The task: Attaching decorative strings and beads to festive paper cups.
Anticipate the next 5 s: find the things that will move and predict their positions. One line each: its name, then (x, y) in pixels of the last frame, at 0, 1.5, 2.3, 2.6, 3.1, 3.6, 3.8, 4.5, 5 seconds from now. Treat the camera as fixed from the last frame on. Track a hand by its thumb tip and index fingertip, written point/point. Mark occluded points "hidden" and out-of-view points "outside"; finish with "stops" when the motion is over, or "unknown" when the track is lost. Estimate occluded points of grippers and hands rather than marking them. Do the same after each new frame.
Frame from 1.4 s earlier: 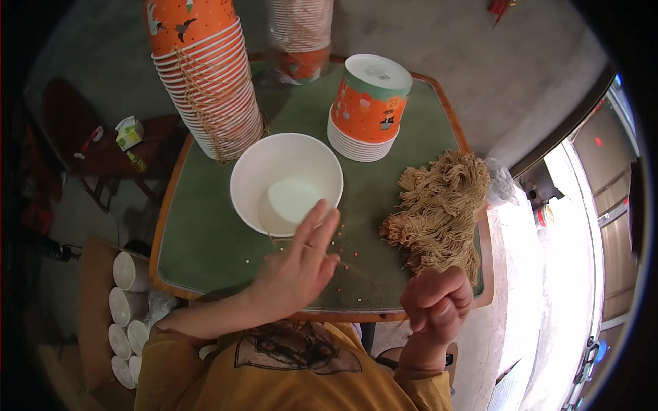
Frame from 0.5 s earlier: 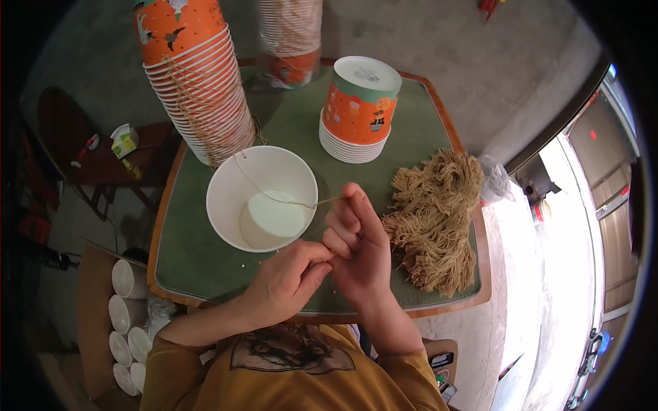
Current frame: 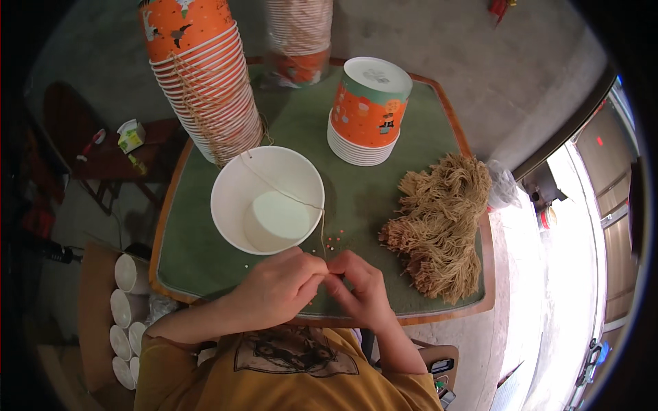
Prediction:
orange festive paper cup: (267, 199) (264, 185) (260, 185) (262, 185) (264, 188) (275, 190) stops
piece of jute string: (315, 208) (290, 170) (296, 173) (298, 173) (305, 176) (313, 208) (314, 212) (284, 187) (304, 193)
left hand: (316, 280)/(321, 270) (258, 210)/(264, 207) (267, 222)/(281, 203) (274, 223)/(288, 206) (293, 222)/(290, 224) (310, 207)/(316, 195) (317, 219)/(326, 195) (326, 219)/(330, 222) (325, 217)/(324, 226)
right hand: (329, 279)/(325, 266) (289, 239)/(287, 233) (293, 225)/(302, 230) (293, 227)/(302, 231) (303, 231)/(308, 229) (315, 221)/(319, 218) (321, 215)/(320, 216) (334, 209)/(328, 201) (339, 229)/(343, 219)

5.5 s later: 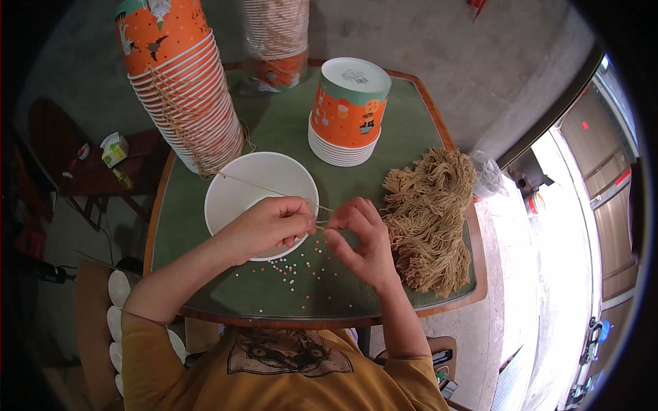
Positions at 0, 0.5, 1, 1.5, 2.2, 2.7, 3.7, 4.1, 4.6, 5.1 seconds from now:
piece of jute string: (293, 198) (317, 222) (311, 225) (308, 227) (303, 239) (303, 243) (305, 234) (304, 237) (301, 235) (303, 242)
left hand: (308, 225)/(308, 233) (308, 220)/(315, 224) (301, 227)/(311, 221) (300, 233)/(313, 215) (292, 238)/(294, 233) (294, 241)/(291, 236) (290, 240)/(296, 229) (290, 241)/(298, 229) (283, 240)/(293, 226) (292, 242)/(293, 236)
right hand: (331, 233)/(337, 227) (307, 242)/(311, 234) (315, 244)/(314, 234) (311, 237)/(319, 226) (307, 245)/(314, 240) (303, 249)/(311, 245) (309, 242)/(311, 240) (308, 243)/(309, 240) (309, 242)/(310, 239) (301, 248)/(306, 243)

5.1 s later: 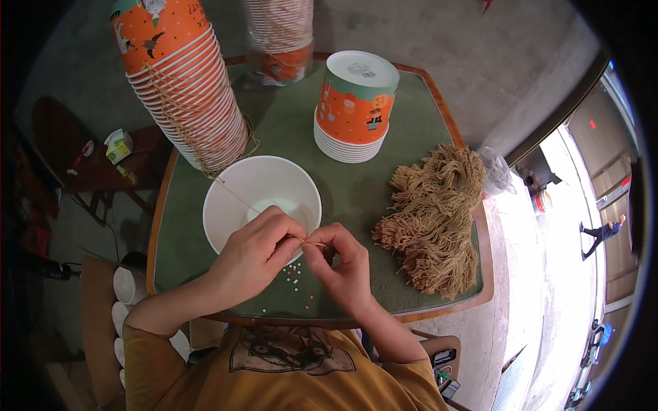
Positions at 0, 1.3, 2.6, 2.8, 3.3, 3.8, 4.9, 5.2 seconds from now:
orange festive paper cup: (261, 208) (261, 208) (263, 211) (264, 210) (271, 203) (270, 206) (290, 200) (290, 197)
piece of jute string: (306, 242) (305, 240) (292, 222) (295, 231) (273, 231) (273, 235) (297, 230) (301, 217)
left hand: (296, 243)/(296, 237) (297, 240)/(300, 218) (285, 248)/(283, 245) (287, 247)/(287, 244) (254, 264)/(238, 256) (276, 277)/(281, 276) (263, 253)/(266, 254) (257, 248)/(261, 251)
right hand: (305, 249)/(310, 244) (317, 246)/(316, 238) (323, 258)/(325, 257) (315, 268)/(318, 266) (289, 303)/(281, 296) (288, 311)/(278, 302) (294, 312)/(288, 311) (302, 302)/(279, 297)

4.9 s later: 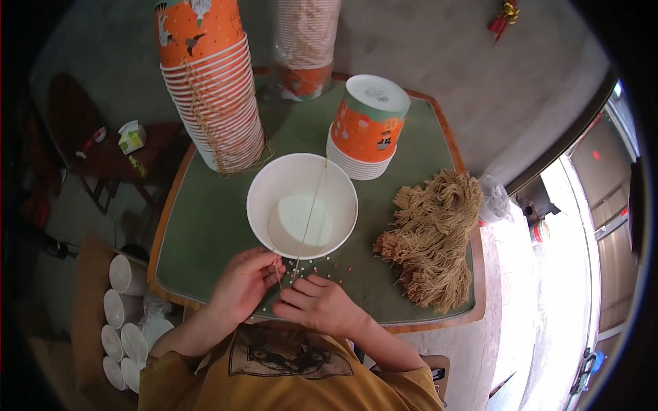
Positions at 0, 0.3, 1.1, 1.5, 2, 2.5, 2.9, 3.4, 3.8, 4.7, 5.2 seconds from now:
orange festive paper cup: (302, 206) (302, 203) (286, 136) outside outside (202, 6) (201, 20) stops
orange festive paper cup: (369, 119) (369, 119) (369, 119) (369, 119) (369, 119) (369, 119) (369, 119) (369, 119) (368, 117) (410, 108) (338, 177)
piece of jute string: (305, 234) (310, 222) (224, 114) (172, 44) (193, 18) (199, 48) (199, 63) hidden hidden hidden hidden
left hand: (272, 252)/(274, 254) (266, 247)/(270, 250) (234, 230)/(199, 103) unknown
right hand: (294, 312)/(289, 310) (303, 303)/(282, 295) (369, 96)/(373, 127) outside outside (236, 13)/(247, 12) (235, 31)/(251, 23) (316, 75)/(326, 68) (370, 114)/(378, 101) (441, 171)/(461, 166) (359, 238)/(362, 225)

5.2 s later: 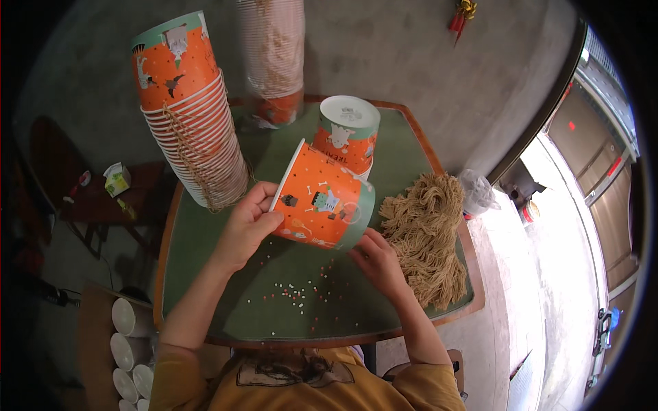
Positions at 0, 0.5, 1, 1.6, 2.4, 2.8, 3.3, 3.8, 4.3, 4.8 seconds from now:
orange festive paper cup: (323, 199) (309, 213) (305, 212) (308, 214) (297, 208) stops
piece of jute string: hidden hidden hidden hidden hidden hidden hidden (362, 282) (318, 302) (368, 281)
left hand: (279, 210)/(287, 191) (273, 223)/(275, 212) (293, 237)/(293, 231) (304, 249)/(310, 235) (302, 266)/(321, 248) (309, 289)/(327, 279) (320, 301)/(336, 292) (330, 311)/(335, 274) (297, 308)/(294, 305) (300, 284)/(293, 287)
right hand: (351, 253)/(351, 240) (344, 248)/(337, 240) (356, 244)/(360, 229) (335, 254)/(340, 245) (421, 257)/(419, 250) (412, 248)/(408, 240) (413, 253)/(415, 252) (360, 288)/(360, 275) (326, 301)/(328, 291) (303, 292)/(307, 283)

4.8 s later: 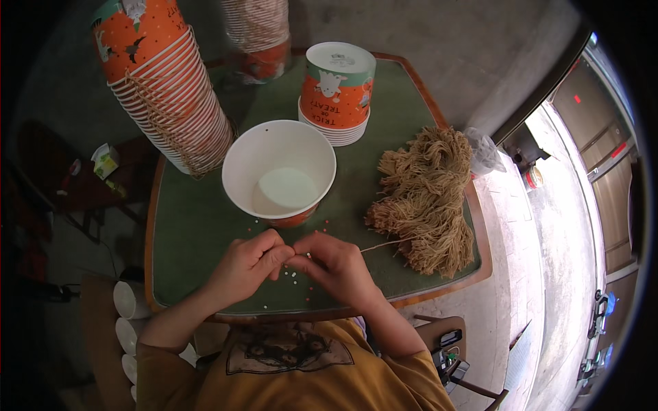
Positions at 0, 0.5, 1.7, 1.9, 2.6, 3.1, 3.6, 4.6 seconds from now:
orange festive paper cup: (279, 172) (279, 171) (280, 171) (279, 171) (269, 186) stops
piece of jute string: (366, 249) (365, 254) (374, 252) (375, 233) (309, 218) (337, 233) (325, 206) (319, 212)
left hand: (289, 254)/(282, 257) (282, 221)/(288, 206) (295, 194)/(290, 194) (300, 194)/(300, 192) (308, 209)/(310, 206) (318, 215)/(316, 223) (314, 212)/(317, 214) (303, 220)/(317, 202)
right hand: (293, 263)/(297, 252) (306, 231)/(311, 227) (312, 218)/(321, 208) (308, 210)/(315, 201) (325, 209)/(321, 207) (345, 190)/(337, 193) (307, 232)/(315, 228) (311, 222)/(321, 218)

